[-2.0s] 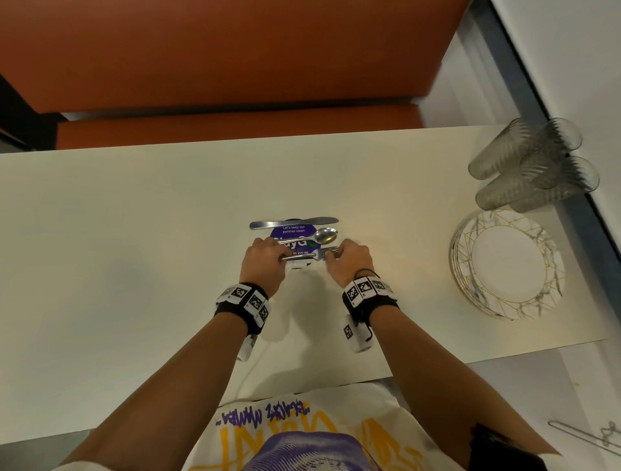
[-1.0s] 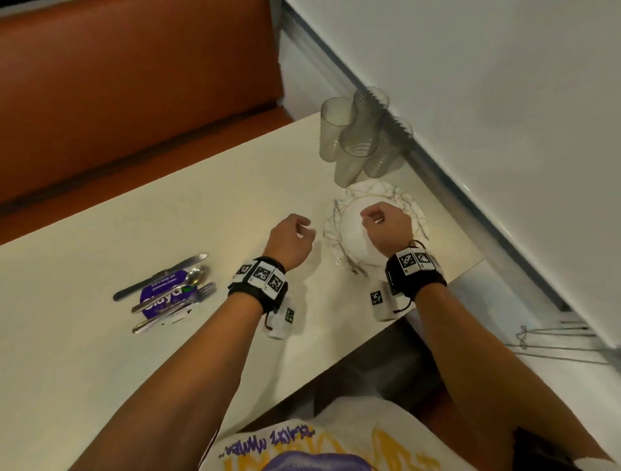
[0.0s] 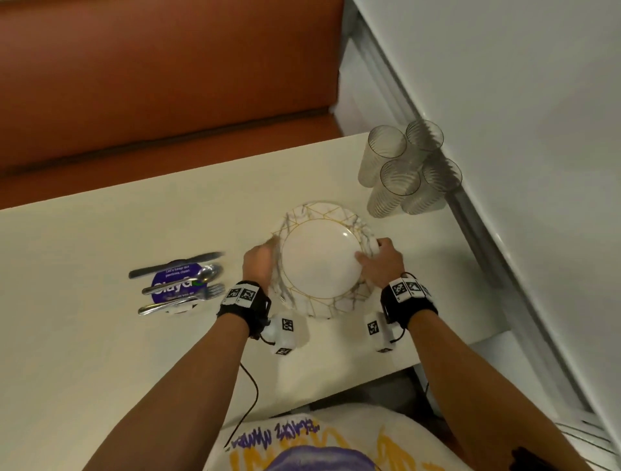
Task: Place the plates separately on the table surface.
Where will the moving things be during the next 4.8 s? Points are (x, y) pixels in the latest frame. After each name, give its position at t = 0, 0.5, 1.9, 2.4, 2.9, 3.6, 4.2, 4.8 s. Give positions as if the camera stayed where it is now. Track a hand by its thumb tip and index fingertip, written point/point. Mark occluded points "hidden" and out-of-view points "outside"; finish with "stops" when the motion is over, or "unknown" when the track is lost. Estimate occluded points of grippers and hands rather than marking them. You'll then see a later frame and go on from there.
white marbled plate with gold lines: (321, 258) (223, 236) (271, 204) (265, 196) stops
white marbled plate with gold lines: hidden hidden (136, 236) (170, 245) (206, 281) (302, 330) (305, 335) (250, 370)
left hand: (278, 236)/(279, 251) (148, 230)/(167, 235) (61, 260)/(80, 259) (99, 261)/(118, 262) (114, 297)/(127, 302) (49, 387)/(83, 388) (53, 390)/(84, 379) (44, 383)/(78, 374)
right hand: (357, 252)/(374, 245) (265, 221)/(284, 209) (304, 203)/(318, 199) (280, 194)/(287, 187) (248, 249)/(269, 224) (340, 327)/(357, 318) (340, 337)/(365, 325) (207, 330)/(225, 314)

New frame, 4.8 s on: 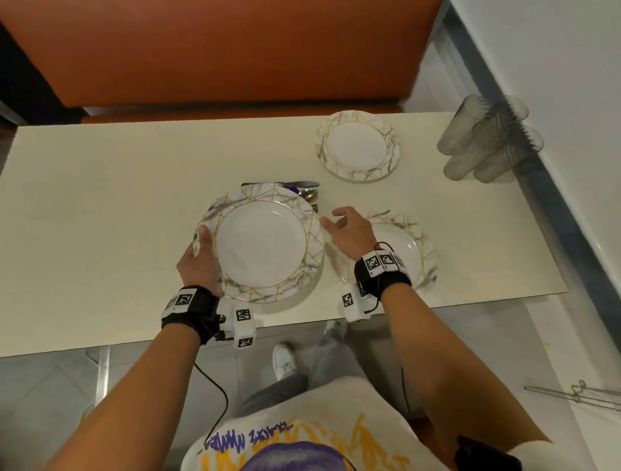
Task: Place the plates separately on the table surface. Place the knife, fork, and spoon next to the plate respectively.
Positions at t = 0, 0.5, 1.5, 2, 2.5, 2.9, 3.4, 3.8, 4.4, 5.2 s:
white marbled plate with gold lines: (260, 243) (230, 178) (199, 156) stops
white marbled plate with gold lines: hidden (190, 228) (168, 228) (179, 235) (205, 261) (199, 272) (192, 276) stops
left hand: (204, 225)/(211, 239) (119, 225)/(140, 231) (94, 232)/(118, 241) (106, 234)/(128, 248) (157, 263)/(148, 261) (149, 271)/(143, 262) (141, 272)/(138, 263) (144, 259)/(143, 248) (252, 183)/(257, 182) (271, 187)/(277, 184)
right hand: (322, 219)/(332, 215) (275, 156)/(283, 151) (242, 157)/(247, 153) (227, 161)/(225, 161) (249, 236)/(249, 224) (246, 257)/(251, 243) (239, 262)/(244, 246) (266, 242)/(265, 234) (306, 182)/(302, 180) (297, 184)/(298, 181)

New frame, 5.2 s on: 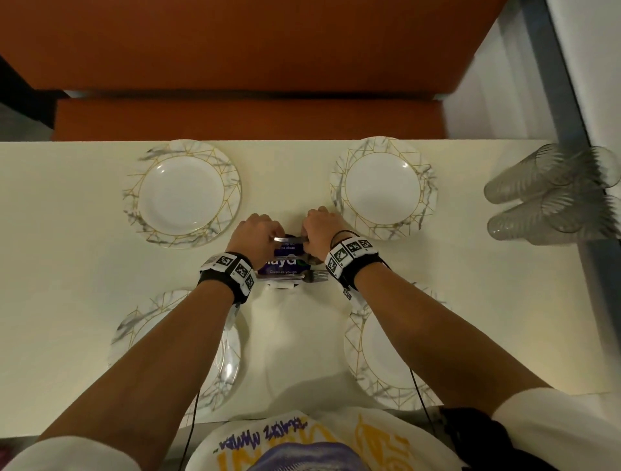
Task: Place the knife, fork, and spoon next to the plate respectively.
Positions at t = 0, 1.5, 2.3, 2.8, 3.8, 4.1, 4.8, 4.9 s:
silver table knife: hidden (254, 312) (259, 355) (251, 360) (254, 363) stops
silver table knife: hidden hidden hidden hidden (303, 324) (390, 309) (463, 330) (463, 329)
silver table knife: (290, 239) (226, 296) (205, 325) (209, 322) (295, 317) (361, 307) (411, 302) (413, 303)
left hand: (273, 242)/(280, 237) (225, 316)/(224, 312) (201, 349)/(201, 342) (204, 345)/(202, 338) (293, 345)/(294, 336) (366, 335)/(365, 328) (418, 322)/(428, 321) (420, 322)/(430, 322)
right hand: (305, 241)/(306, 234) (260, 304)/(256, 310) (264, 355)/(261, 325) (252, 360)/(251, 328) (303, 327)/(305, 316) (397, 317)/(397, 309) (476, 332)/(472, 330) (473, 332)/(473, 331)

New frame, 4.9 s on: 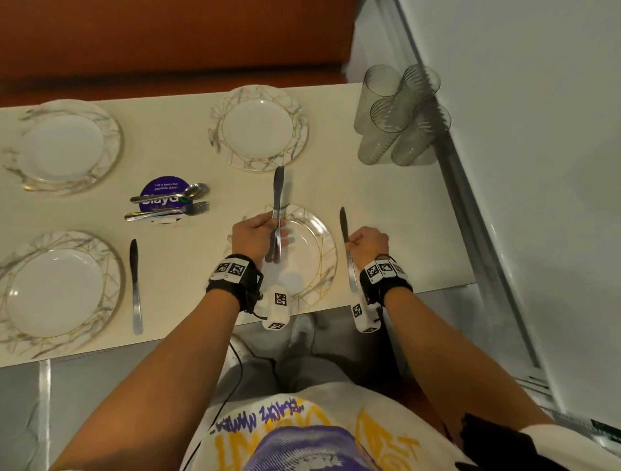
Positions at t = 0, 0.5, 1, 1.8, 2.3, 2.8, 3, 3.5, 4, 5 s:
silver table knife: hidden hidden hidden hidden hidden hidden (178, 119) (200, 134) (203, 136) (196, 132)
silver table knife: (277, 215) (274, 216) (273, 216) (177, 206) (114, 166) (177, 132) (199, 127) (230, 120) (234, 120) (141, 114)
left hand: (275, 224)/(283, 222) (273, 225)/(282, 224) (271, 225)/(279, 223) (164, 224)/(172, 212) (81, 165)/(77, 155) (169, 132)/(162, 110) (178, 120)/(176, 112) (202, 133)/(200, 132) (206, 135)/(202, 136) (130, 111)/(139, 116)
right hand: (349, 245)/(350, 244) (348, 250)/(341, 228) (350, 235)/(344, 217) (191, 175)/(196, 185) (172, 171)/(170, 172) (199, 161)/(198, 154) (219, 155)/(217, 152) (242, 144)/(242, 145) (249, 147)/(246, 143) (153, 147)/(157, 140)

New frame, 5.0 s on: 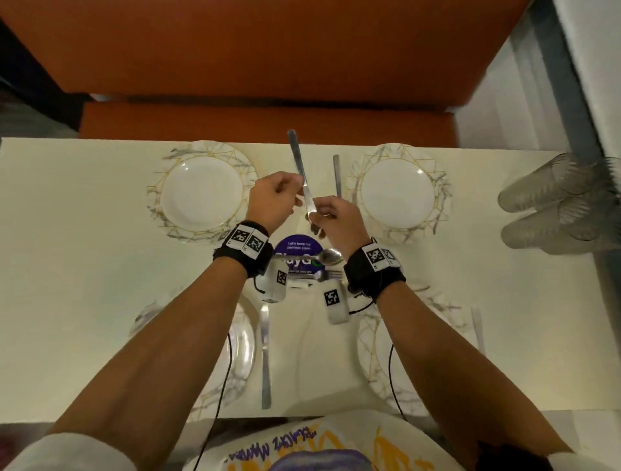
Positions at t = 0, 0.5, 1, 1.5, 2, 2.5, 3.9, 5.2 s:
silver table knife: (304, 181) (172, 188) (132, 193) (143, 193) stops
bunch of silver spoons: (310, 257) (310, 257) (310, 257) (310, 257) (310, 257) (310, 257) (288, 238) (233, 319)
left hand: (296, 178)/(300, 181) (168, 201)/(168, 195) (128, 197)/(130, 196) (140, 196)/(139, 200) (134, 189)/(135, 199) (195, 201)/(195, 207) (289, 243)/(293, 244) (232, 327)/(235, 325)
right hand: (311, 216)/(312, 207) (189, 239)/(187, 232) (212, 230)/(204, 226) (217, 219)/(209, 215) (222, 222)/(212, 217) (273, 238)/(266, 231) (300, 215)/(308, 215) (283, 337)/(291, 345)

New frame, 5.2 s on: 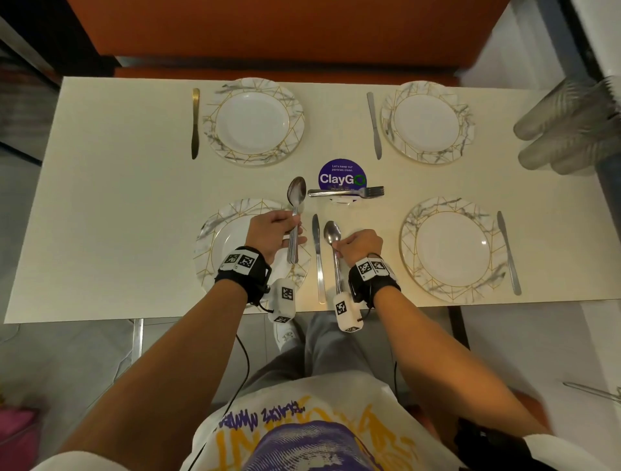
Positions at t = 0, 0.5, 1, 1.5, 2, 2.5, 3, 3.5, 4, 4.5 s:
silver spoon: hidden hidden hidden hidden hidden (566, 234) (548, 250) (548, 250) (550, 247) (553, 243)
bunch of silver spoons: (295, 218) (296, 216) (297, 217) (326, 217) (435, 206) (480, 212) (479, 216) (478, 215) (471, 194) (399, 167)
left hand: (296, 222)/(298, 221) (297, 220)/(299, 220) (299, 220)/(300, 221) (328, 215)/(326, 215) (441, 209)/(433, 208) (478, 218)/(483, 215) (479, 218)/(484, 217) (473, 218)/(484, 217) (471, 199)/(472, 202) (385, 183)/(385, 173)
right hand: (334, 243)/(341, 251) (333, 245)/(342, 249) (335, 250)/(342, 248) (351, 214)/(348, 217) (439, 197)/(437, 197) (529, 234)/(526, 236) (518, 245)/(520, 249) (521, 246)/(524, 250) (498, 175)/(494, 174) (418, 152)/(417, 155)

